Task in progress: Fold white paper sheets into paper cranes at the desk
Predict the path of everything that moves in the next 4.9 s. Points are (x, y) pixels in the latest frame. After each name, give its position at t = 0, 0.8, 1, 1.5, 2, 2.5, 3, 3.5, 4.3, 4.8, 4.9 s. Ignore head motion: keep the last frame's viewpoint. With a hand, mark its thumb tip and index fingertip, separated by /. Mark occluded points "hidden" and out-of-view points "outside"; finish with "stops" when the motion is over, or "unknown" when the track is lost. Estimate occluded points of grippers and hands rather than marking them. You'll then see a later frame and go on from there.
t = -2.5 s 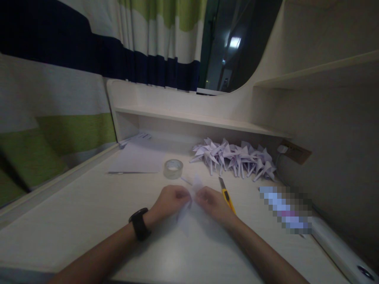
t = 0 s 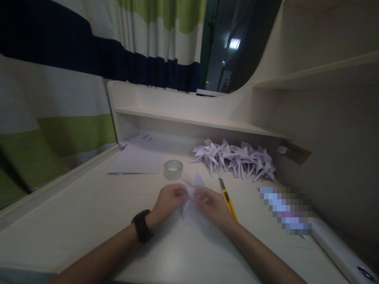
left hand: (186, 197)/(189, 196) (188, 197)/(185, 196) (189, 197)/(185, 197) (191, 198)/(186, 198) (192, 200)/(191, 199) (196, 200)/(191, 199) (196, 200)/(192, 199) (181, 183)/(183, 182) (190, 186)/(193, 193) (190, 187)/(195, 187) (191, 189)/(196, 188)
right hand: (195, 199)/(194, 195) (197, 198)/(196, 194) (197, 198)/(196, 193) (197, 197)/(197, 194) (196, 201)/(198, 195) (195, 202)/(198, 194) (197, 200)/(199, 193) (203, 191)/(206, 187) (204, 195)/(201, 194) stops

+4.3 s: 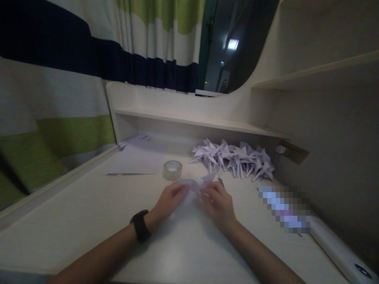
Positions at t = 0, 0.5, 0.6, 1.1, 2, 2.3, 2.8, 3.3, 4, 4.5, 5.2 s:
folded white paper piece: (195, 189) (195, 188) (195, 189) (195, 190) (195, 190) (195, 191) (194, 193) (191, 196) (191, 197) (193, 198) (194, 200)
left hand: (189, 186)/(192, 193) (190, 187)/(194, 187) (190, 189)/(195, 188) (190, 191)/(194, 196) (189, 189)/(190, 201) (190, 191)/(191, 203) (190, 191)/(190, 197) (191, 194)/(193, 200) (190, 193)/(191, 199) (190, 194)/(190, 202) (190, 196)/(187, 205)
right hand: (203, 195)/(201, 194) (204, 195)/(201, 193) (204, 196)/(201, 194) (204, 197)/(200, 195) (204, 197)/(201, 194) (204, 197)/(200, 195) (203, 195)/(200, 197) (201, 198)/(199, 202) (200, 201)/(198, 205) stops

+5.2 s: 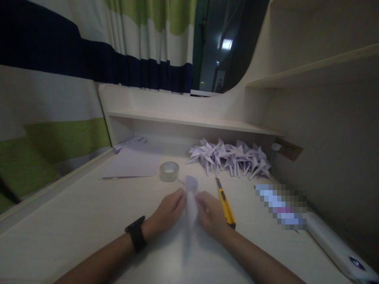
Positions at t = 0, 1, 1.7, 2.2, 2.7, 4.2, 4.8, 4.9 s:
folded white paper piece: (191, 201) (189, 199) (191, 197) (196, 196) (214, 182) (202, 190) stops
thin rolled white paper stick: (182, 182) (182, 182) (182, 182) (182, 182) hidden (188, 189) (186, 193) (179, 201)
left hand: (187, 197)/(184, 206) (186, 198)/(185, 205) (185, 198)/(183, 204) (181, 191)/(183, 189) (194, 194)/(198, 192) (192, 187)/(197, 184) stops
right hand: (197, 202)/(194, 208) (198, 201)/(194, 200) (196, 202)/(194, 206) (202, 197)/(199, 198) (220, 177)/(219, 177) (205, 194)/(202, 191) stops

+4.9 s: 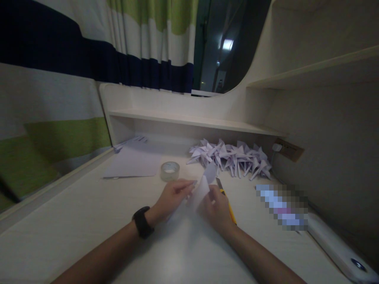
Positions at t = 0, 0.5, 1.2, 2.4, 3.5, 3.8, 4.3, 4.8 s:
folded white paper piece: (203, 190) (202, 191) (199, 193) (201, 196) (202, 196) (202, 196) (201, 198) (203, 195)
thin rolled white paper stick: (181, 202) (179, 205) (181, 227) hidden hidden hidden hidden hidden
left hand: (193, 187)/(199, 183) (191, 184)/(197, 186) (193, 189)/(194, 195) (194, 191)/(199, 187) (192, 193)/(196, 193) (193, 195)/(195, 195) (193, 197)/(196, 198) (190, 192)/(195, 191)
right hand: (206, 193)/(203, 192) (206, 195)/(202, 194) (204, 196)/(200, 196) (203, 195)/(204, 200) (205, 196)/(205, 199) (204, 197)/(203, 199) (205, 200)/(203, 204) (205, 197)/(205, 198)

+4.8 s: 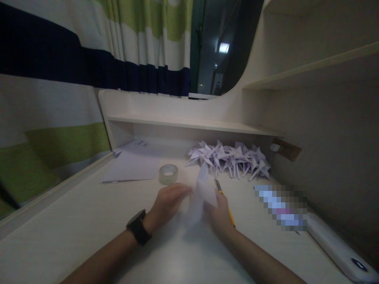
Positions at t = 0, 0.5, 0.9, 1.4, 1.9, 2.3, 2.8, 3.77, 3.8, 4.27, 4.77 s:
folded white paper piece: (200, 197) (198, 202) (198, 204) (198, 207) (198, 207) (199, 211) (199, 213) (197, 217) (197, 219) (202, 212) (203, 209)
left hand: (188, 194)/(192, 193) (189, 196)/(188, 202) (188, 198)/(187, 204) (188, 202)/(186, 207) (190, 203)/(188, 207) (190, 205)/(188, 208) (192, 206)/(190, 210) (191, 208)/(192, 214) (191, 209)/(192, 213) (192, 204)/(195, 203) (192, 203)/(194, 202)
right hand: (203, 199)/(202, 200) (202, 204)/(198, 203) (202, 201)/(195, 199) (201, 200)/(196, 203) (201, 202)/(197, 205) (201, 206)/(201, 211) (196, 212)/(199, 211) (192, 218)/(198, 215) unknown

